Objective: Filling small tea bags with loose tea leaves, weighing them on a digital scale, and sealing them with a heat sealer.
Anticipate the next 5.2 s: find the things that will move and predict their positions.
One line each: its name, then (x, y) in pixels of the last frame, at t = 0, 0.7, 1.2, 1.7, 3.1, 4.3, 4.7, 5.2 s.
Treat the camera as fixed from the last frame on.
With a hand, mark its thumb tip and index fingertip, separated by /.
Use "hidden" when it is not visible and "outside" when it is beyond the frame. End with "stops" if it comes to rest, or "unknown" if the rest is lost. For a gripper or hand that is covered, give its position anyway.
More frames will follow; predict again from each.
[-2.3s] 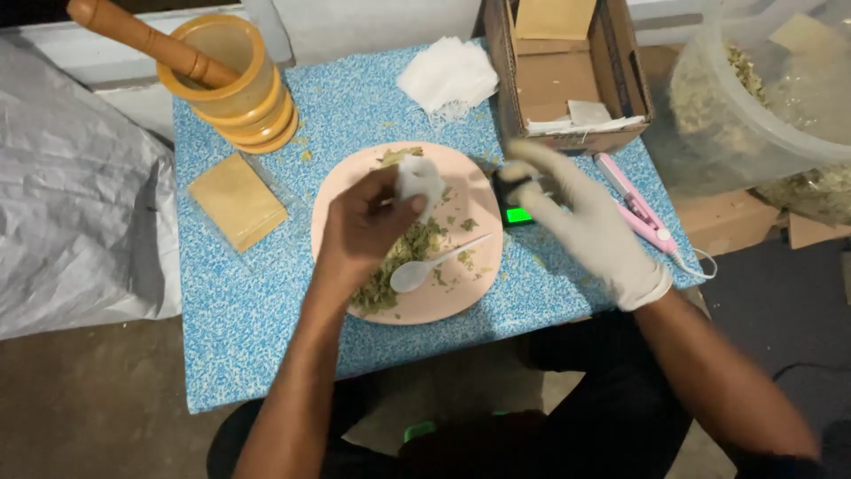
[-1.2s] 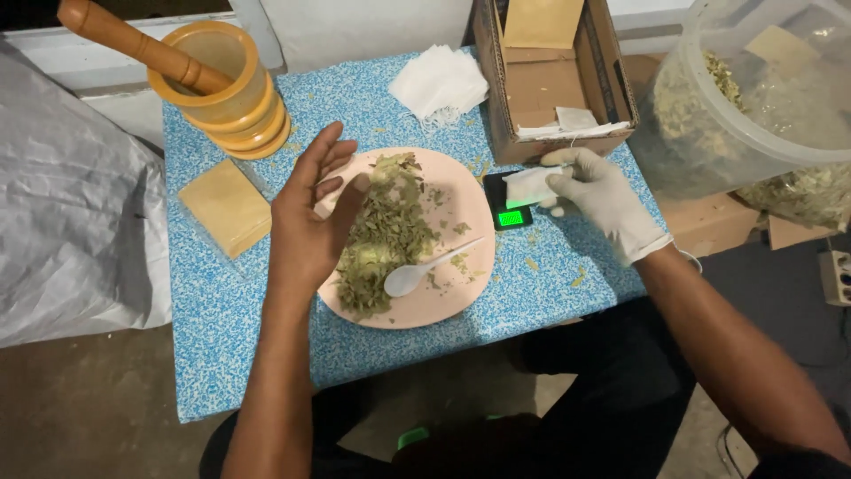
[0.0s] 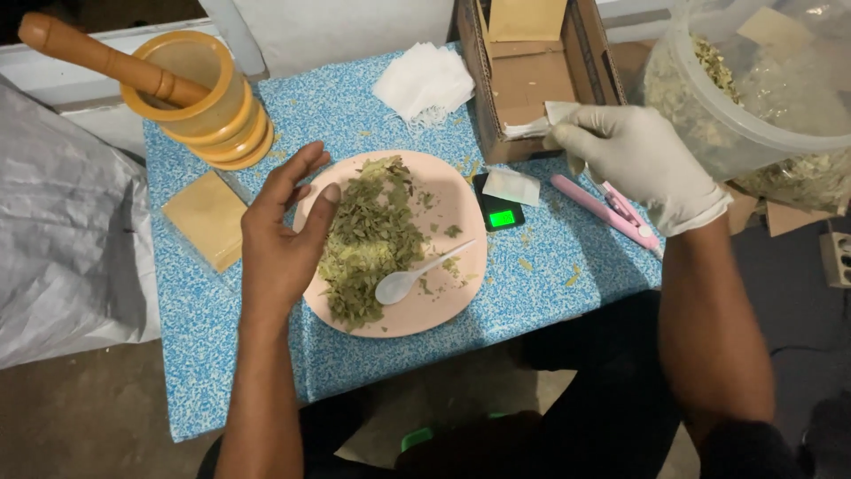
small white tea bag: (512, 186) (512, 186) (508, 187) (503, 188) (506, 188) (402, 207) (347, 190) (346, 193)
white plastic spoon: (412, 278) (412, 278) (412, 278) (412, 278) (412, 278) (412, 278) (407, 278) (429, 261)
left hand: (331, 190)/(318, 144) (331, 184)/(321, 141) (328, 185)/(323, 140) (333, 187)/(327, 142) (335, 189)/(328, 146) (403, 228)/(396, 179) (353, 217)/(343, 175) (348, 217)/(343, 177)
right hand: (556, 131)/(554, 151) (554, 165)/(553, 164) (522, 185)/(533, 173) (531, 186)/(529, 168) (526, 192)/(535, 160) (435, 209)/(418, 194) (444, 272)/(454, 254) (468, 230)/(480, 232)

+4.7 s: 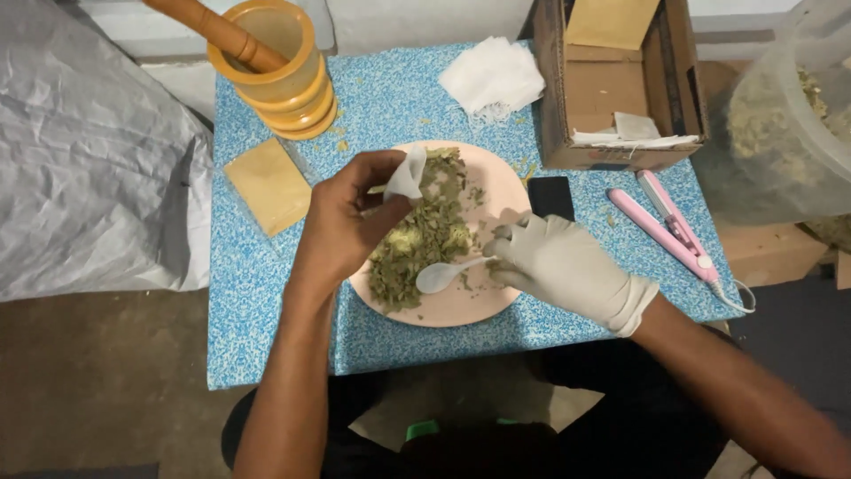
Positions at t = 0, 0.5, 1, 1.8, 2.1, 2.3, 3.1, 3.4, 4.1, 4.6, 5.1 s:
small white tea bag: (407, 176) (407, 178) (415, 183) (423, 192) (429, 196) (429, 197) (425, 200) (426, 203) (438, 212) (429, 207) (420, 199)
white plastic spoon: (451, 271) (473, 258) (481, 237) (489, 229) (506, 216) (498, 224) (479, 222) (490, 211) (505, 189) (493, 184) (492, 251)
left hand: (410, 203)/(407, 159) (406, 202)/(408, 162) (414, 210)/(416, 167) (419, 216)/(422, 172) (425, 220)/(428, 179) (424, 221)/(429, 179) (434, 231)/(429, 182) (437, 232)/(429, 183) (451, 237)/(443, 195) (437, 229)/(434, 196) (429, 227)/(419, 183)
right hand: (487, 270)/(499, 255) (515, 232)/(528, 237) (520, 222)/(527, 220) (521, 222)/(523, 224) (544, 211)/(542, 210) (535, 222)/(528, 220) (513, 215)/(515, 213) (532, 205)/(533, 206) (558, 167)/(550, 163) (580, 144)/(545, 153) (524, 236)/(524, 240)

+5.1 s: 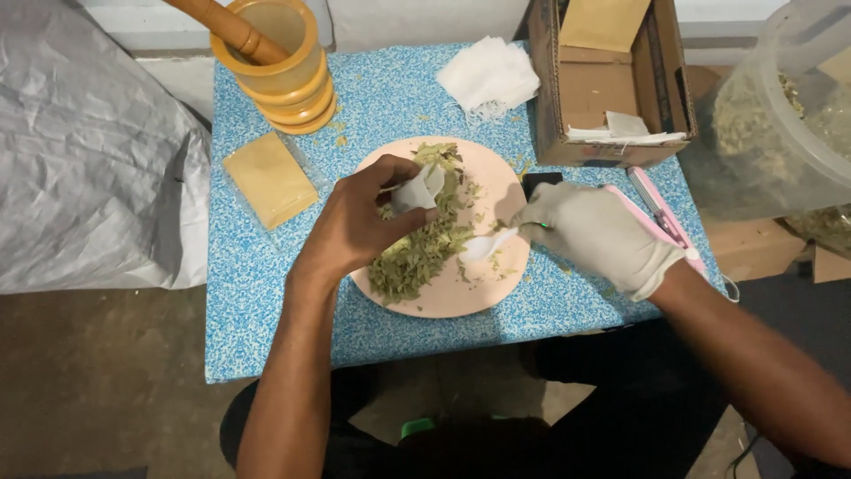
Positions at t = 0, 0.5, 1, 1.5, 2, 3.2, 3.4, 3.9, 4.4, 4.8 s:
small white tea bag: (420, 190) (422, 192) (430, 200) (435, 207) (431, 197) (438, 206) (437, 206) (428, 209) (417, 193) (418, 192)
white plastic spoon: (489, 243) (475, 231) (512, 188) (490, 183) (497, 142) (474, 170) (479, 165) (478, 178) (493, 233) (467, 254)
left hand: (429, 217)/(420, 175) (428, 221)/(420, 178) (440, 224)/(436, 188) (452, 231)/(441, 191) (443, 221)/(434, 187) (450, 230)/(439, 214) (453, 229)/(444, 211) (456, 225)/(441, 213) (435, 218)/(425, 171) (438, 220)/(429, 175)
right hand: (520, 229)/(520, 234) (508, 222)/(506, 225) (558, 180)/(544, 167) (538, 162)/(524, 159) (531, 138)/(533, 118) (526, 162)/(514, 153) (533, 157)/(521, 144) (533, 165)/(519, 153) (532, 219)/(526, 217) (501, 249)/(503, 249)

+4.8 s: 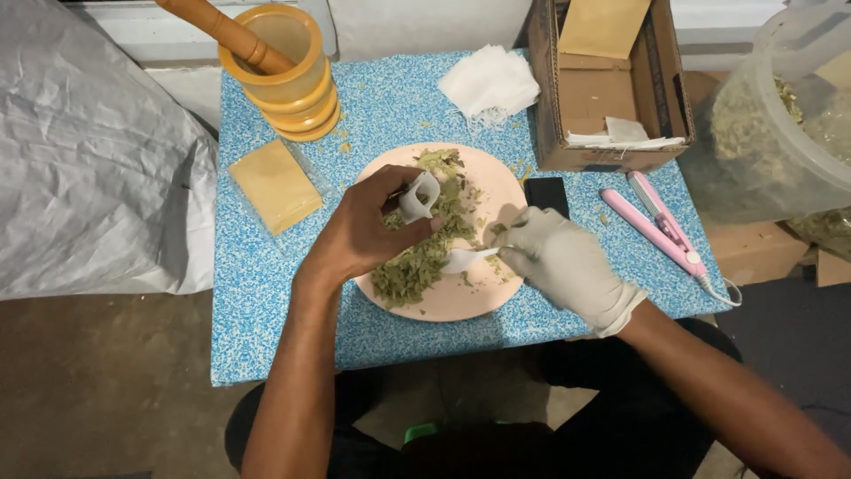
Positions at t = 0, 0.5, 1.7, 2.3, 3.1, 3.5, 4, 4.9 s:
small white tea bag: (419, 197) (420, 200) (415, 193) (442, 200) (555, 199) (556, 193) (562, 202) (562, 202)
left hand: (439, 224)/(429, 180) (434, 229)/(428, 183) (431, 216)/(426, 173) (456, 230)/(448, 180) (424, 205)/(418, 139) (419, 195)/(418, 140) (417, 192)/(415, 139) (381, 160)/(394, 137)
right hand: (501, 253)/(504, 254) (519, 243)/(515, 243) (510, 258)/(514, 258) (470, 237)/(470, 181) (575, 190)/(567, 176) (571, 196)/(568, 183) (619, 181)/(609, 161) (638, 80)/(611, 74)

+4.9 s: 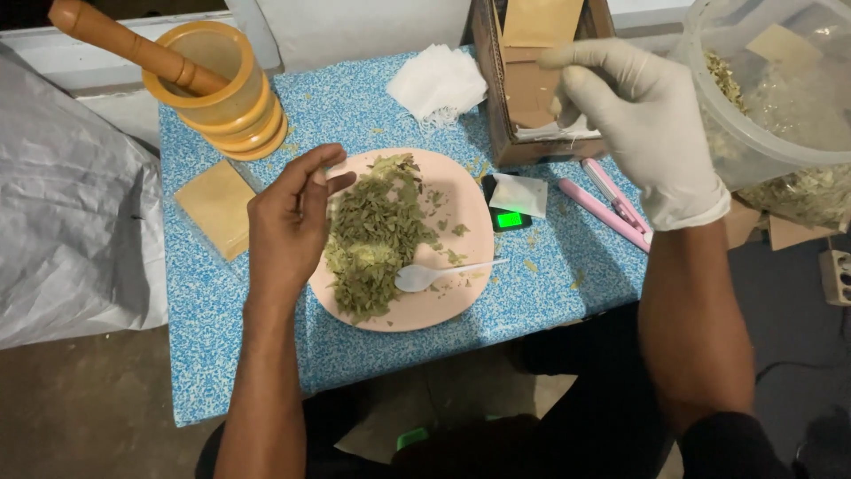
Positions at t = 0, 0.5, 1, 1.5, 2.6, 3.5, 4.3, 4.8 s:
small white tea bag: (519, 196) (519, 196) (519, 196) (519, 194) (522, 180) (434, 210) (422, 194) (408, 179)
left hand: (324, 174)/(337, 149) (319, 179)/(327, 133) (325, 179)/(332, 138) (328, 181)/(337, 139) (353, 196)/(364, 154) (431, 228)/(429, 219) (396, 199)/(399, 194) (385, 187)/(389, 192)
right hand: (570, 71)/(544, 67) (561, 199)/(568, 192) (553, 187)/(562, 184) (543, 195)/(555, 184) (536, 185)/(546, 141) (432, 201)/(426, 185) (439, 186)/(429, 158) (407, 208)/(414, 200)

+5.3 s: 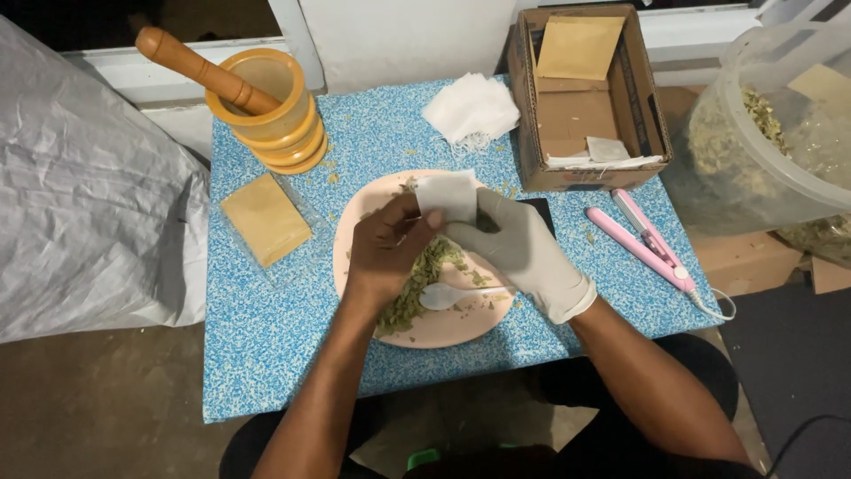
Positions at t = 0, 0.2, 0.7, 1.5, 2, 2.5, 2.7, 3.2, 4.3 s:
small white tea bag: (447, 198) (432, 196) (420, 185) (432, 208) (443, 213) (451, 217) (450, 218) (449, 216) (435, 205)
pink heat sealer: (644, 243) (644, 243) (643, 235) (524, 204) (482, 203) (482, 202) (481, 202) (481, 200) (473, 192)
left hand: (442, 212)/(446, 207) (417, 196)/(429, 202) (409, 199)/(416, 181) (421, 209)/(429, 205) (427, 214)/(422, 203) (441, 220)/(424, 193) (442, 220)/(423, 192) (442, 217)/(422, 188) (411, 208)/(413, 182)
right hand: (440, 231)/(461, 237) (494, 220)/(488, 185) (631, 254)/(673, 223) (499, 232)/(497, 186) (472, 225)/(470, 195) (473, 227)/(474, 198) (472, 224)/(472, 199) (467, 225)/(468, 198) (475, 212)/(470, 185)

